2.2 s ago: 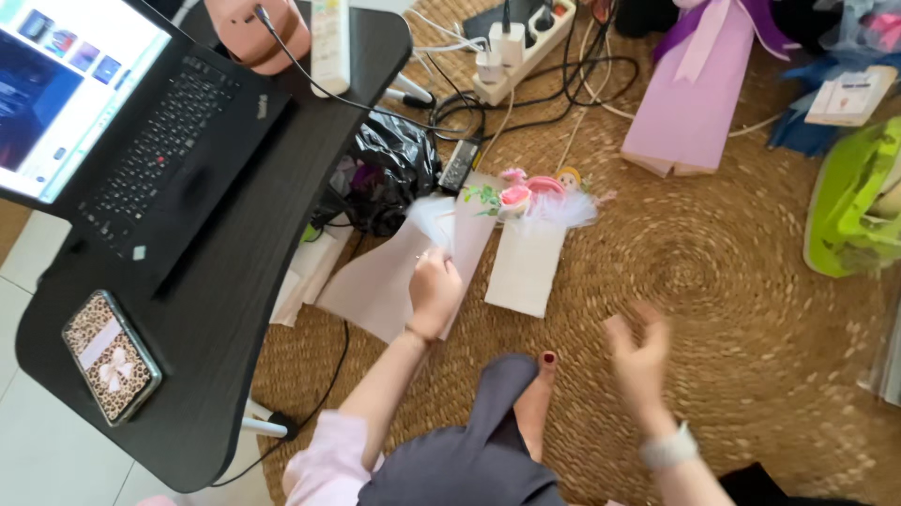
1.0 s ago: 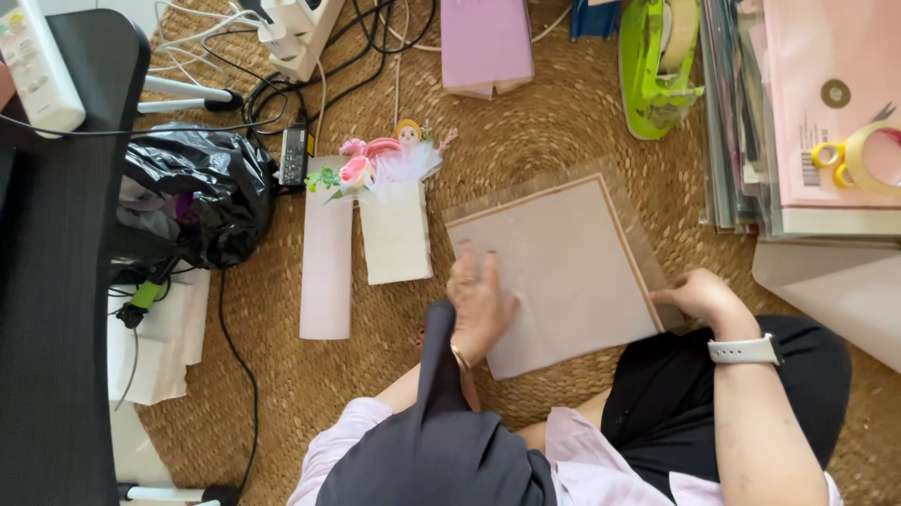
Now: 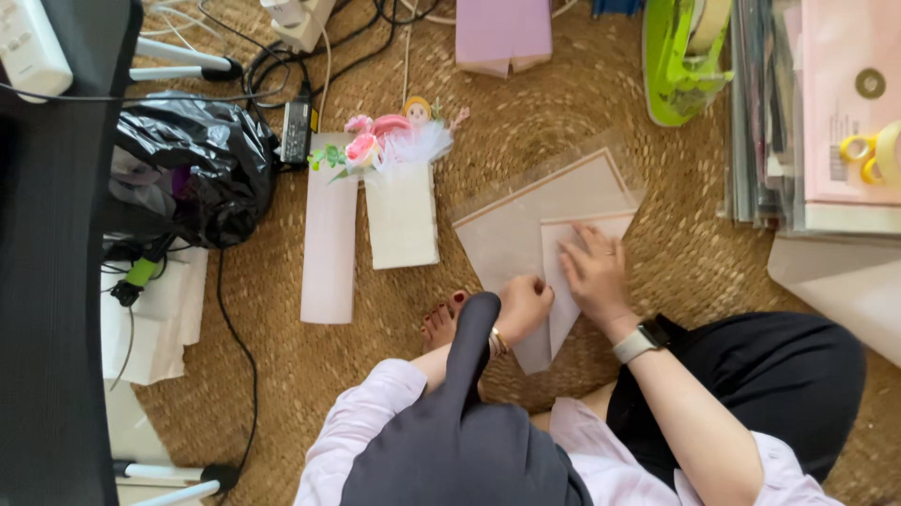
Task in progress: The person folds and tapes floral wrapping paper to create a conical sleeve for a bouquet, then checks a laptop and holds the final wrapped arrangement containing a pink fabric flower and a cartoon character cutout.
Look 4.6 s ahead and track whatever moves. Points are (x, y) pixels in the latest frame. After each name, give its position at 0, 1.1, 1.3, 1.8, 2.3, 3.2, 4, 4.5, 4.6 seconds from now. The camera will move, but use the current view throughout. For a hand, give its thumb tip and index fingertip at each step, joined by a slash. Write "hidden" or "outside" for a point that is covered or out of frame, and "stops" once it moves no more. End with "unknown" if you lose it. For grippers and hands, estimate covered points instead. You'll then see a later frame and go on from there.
pale pink wrapping paper sheet with translucent border: (546, 250) (552, 255) (556, 255) (561, 254) (574, 250) (567, 253) (559, 241) stops
left hand: (552, 295)/(548, 300) (504, 240)/(475, 210) (505, 237)/(483, 199) (537, 235)/(525, 239) (567, 210)/(558, 216) (579, 311)/(563, 257) (572, 284)/(565, 244) (582, 299)/(587, 254) (582, 300)/(587, 255)
right hand: (564, 263)/(561, 253) (556, 279)/(563, 245) (555, 279)/(563, 246) (549, 280)/(556, 245) (589, 256)/(578, 250) (596, 290)/(600, 266) (579, 280)/(585, 262) (587, 274)/(589, 255) (586, 275)/(589, 254)

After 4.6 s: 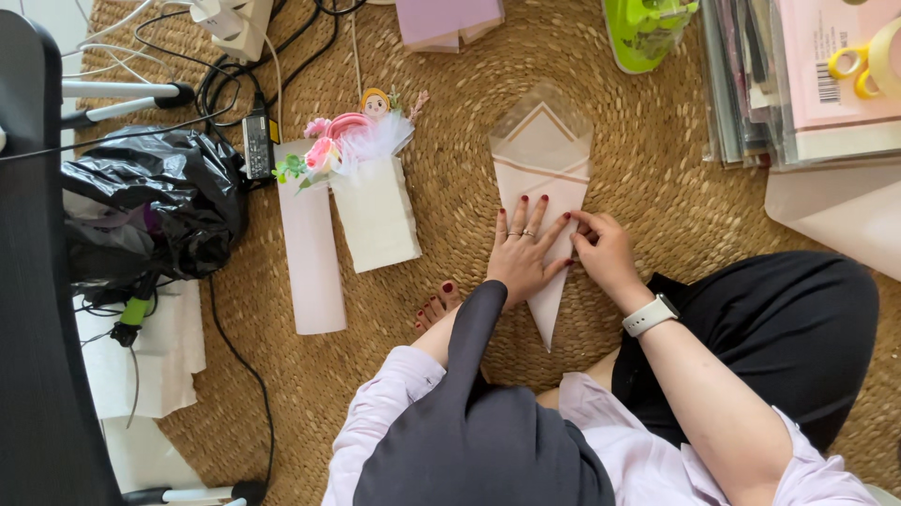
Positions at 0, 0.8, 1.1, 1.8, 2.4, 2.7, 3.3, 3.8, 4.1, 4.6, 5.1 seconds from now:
left hand: (572, 268)/(570, 222) (562, 264)/(541, 200) (568, 278)/(545, 201) (568, 288)/(568, 213) (547, 233)/(507, 166) (553, 234)/(536, 178) (562, 253)/(571, 207) stops
right hand: (573, 242)/(573, 220) (568, 221)/(572, 195) (568, 217)/(574, 190) (570, 215)/(575, 182) (571, 219)/(571, 180) (570, 218)/(569, 180) (669, 52)/(676, 48) outside outside/(663, 14) (662, 15)/(669, 33) (656, 15)/(668, 22)

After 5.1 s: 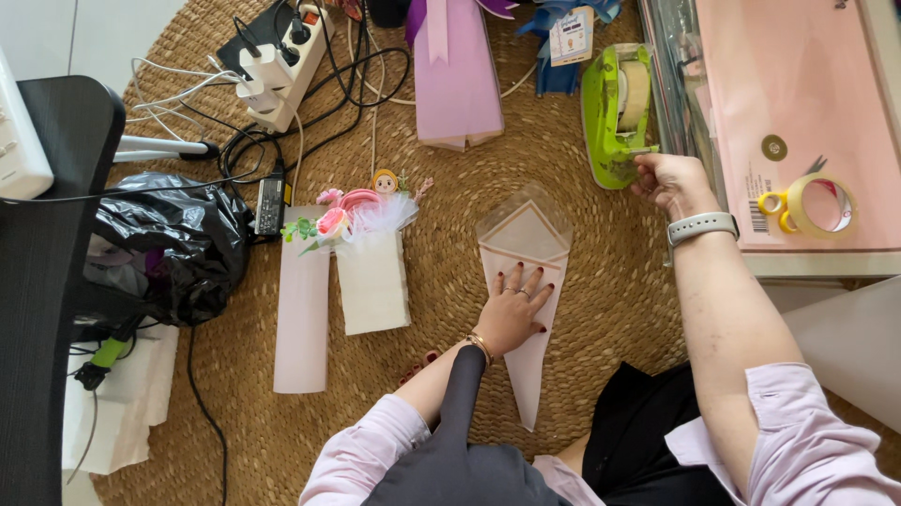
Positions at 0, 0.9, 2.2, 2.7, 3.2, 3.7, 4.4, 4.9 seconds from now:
right hand: (627, 151)/(637, 158) (561, 269)/(567, 255) (565, 266)/(573, 246) (560, 277)/(575, 258) (558, 276)/(577, 261) (559, 277)/(575, 264) (556, 276)/(571, 267) (558, 271)/(572, 275)

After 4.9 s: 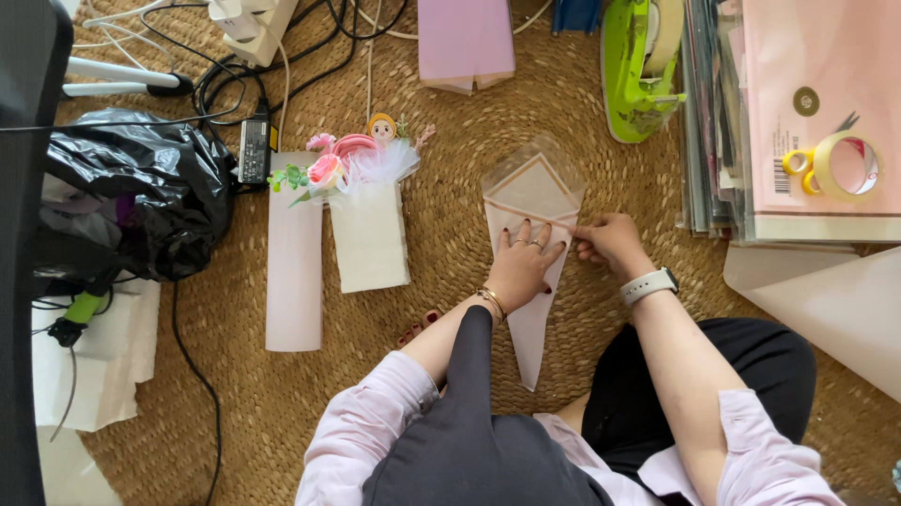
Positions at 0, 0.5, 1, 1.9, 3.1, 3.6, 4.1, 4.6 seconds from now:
right hand: (567, 233)/(581, 237) (563, 241)/(580, 243) (638, 151)/(658, 157) (675, 97)/(680, 96) (661, 117)/(667, 127) (659, 119)/(668, 122) (661, 123)/(669, 127) (663, 126)/(671, 122)

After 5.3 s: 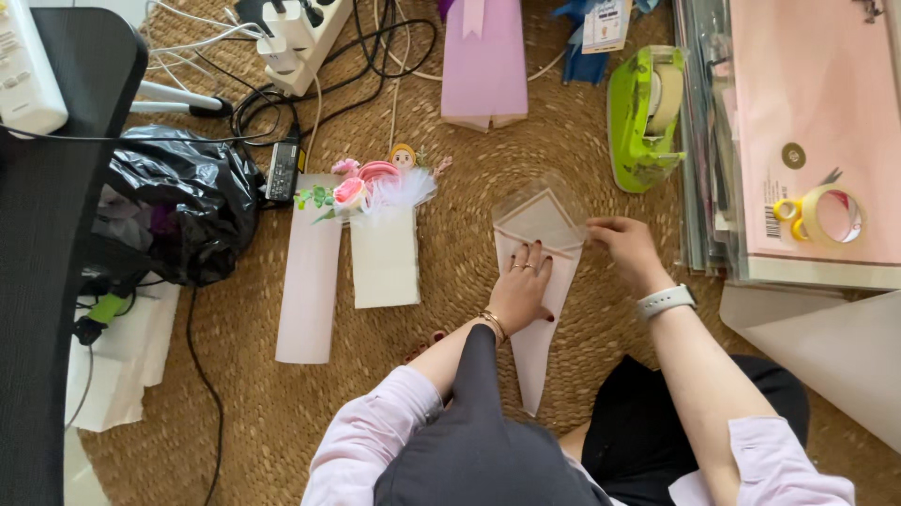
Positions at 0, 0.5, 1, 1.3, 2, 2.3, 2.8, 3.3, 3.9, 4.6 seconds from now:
pale pink wrapping paper sheet with translucent border: (536, 278) (536, 278) (537, 279) (536, 281) (539, 275) (539, 278) (540, 275) (549, 251) (562, 278) (511, 274)
left hand: (553, 327)/(550, 265) (554, 328)/(554, 267) (554, 328)/(553, 268) (552, 328)/(553, 267) (549, 328)/(558, 255) (551, 327)/(555, 248) (552, 324)/(543, 245) (536, 259)/(530, 250) (490, 281)/(489, 236) (495, 301)/(482, 324)
right hand: (587, 237)/(588, 227) (545, 235)/(539, 223) (549, 237)/(555, 194) (549, 235)/(549, 200) (558, 239)/(568, 208) (555, 245)/(565, 210) (588, 239)/(608, 232) (546, 268)/(555, 264) (581, 306)/(577, 300) (533, 304)/(520, 278)

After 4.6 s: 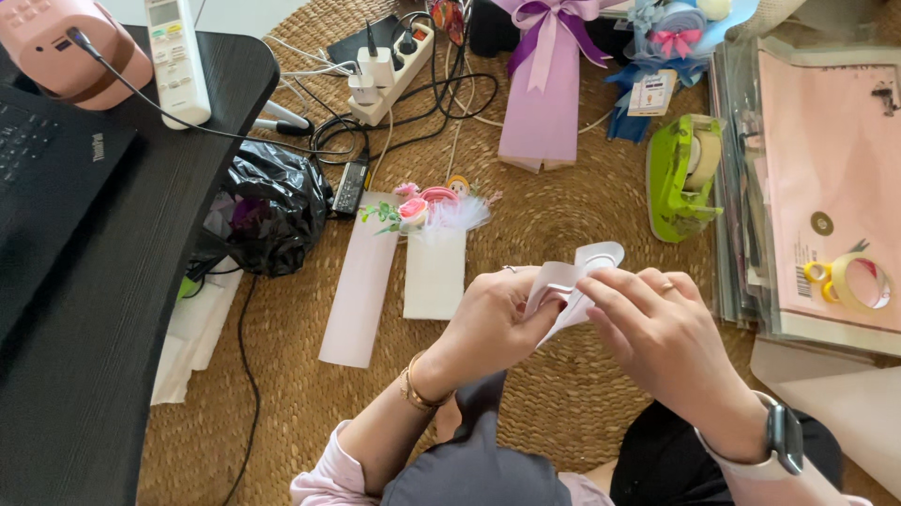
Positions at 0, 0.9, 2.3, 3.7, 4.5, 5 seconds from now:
pale pink wrapping paper sheet with translucent border: (574, 285) (565, 309) (558, 337) (553, 346) stops
left hand: (560, 307)/(546, 326) (542, 294)/(526, 310) (567, 341)/(560, 300) (562, 349)/(565, 305) (567, 358)/(563, 306) (568, 355)/(562, 304)
right hand: (590, 315)/(581, 290) (578, 311)/(582, 319) (578, 316)/(580, 309) (579, 320)/(575, 317) (624, 332)/(618, 324) (714, 218)/(723, 209)

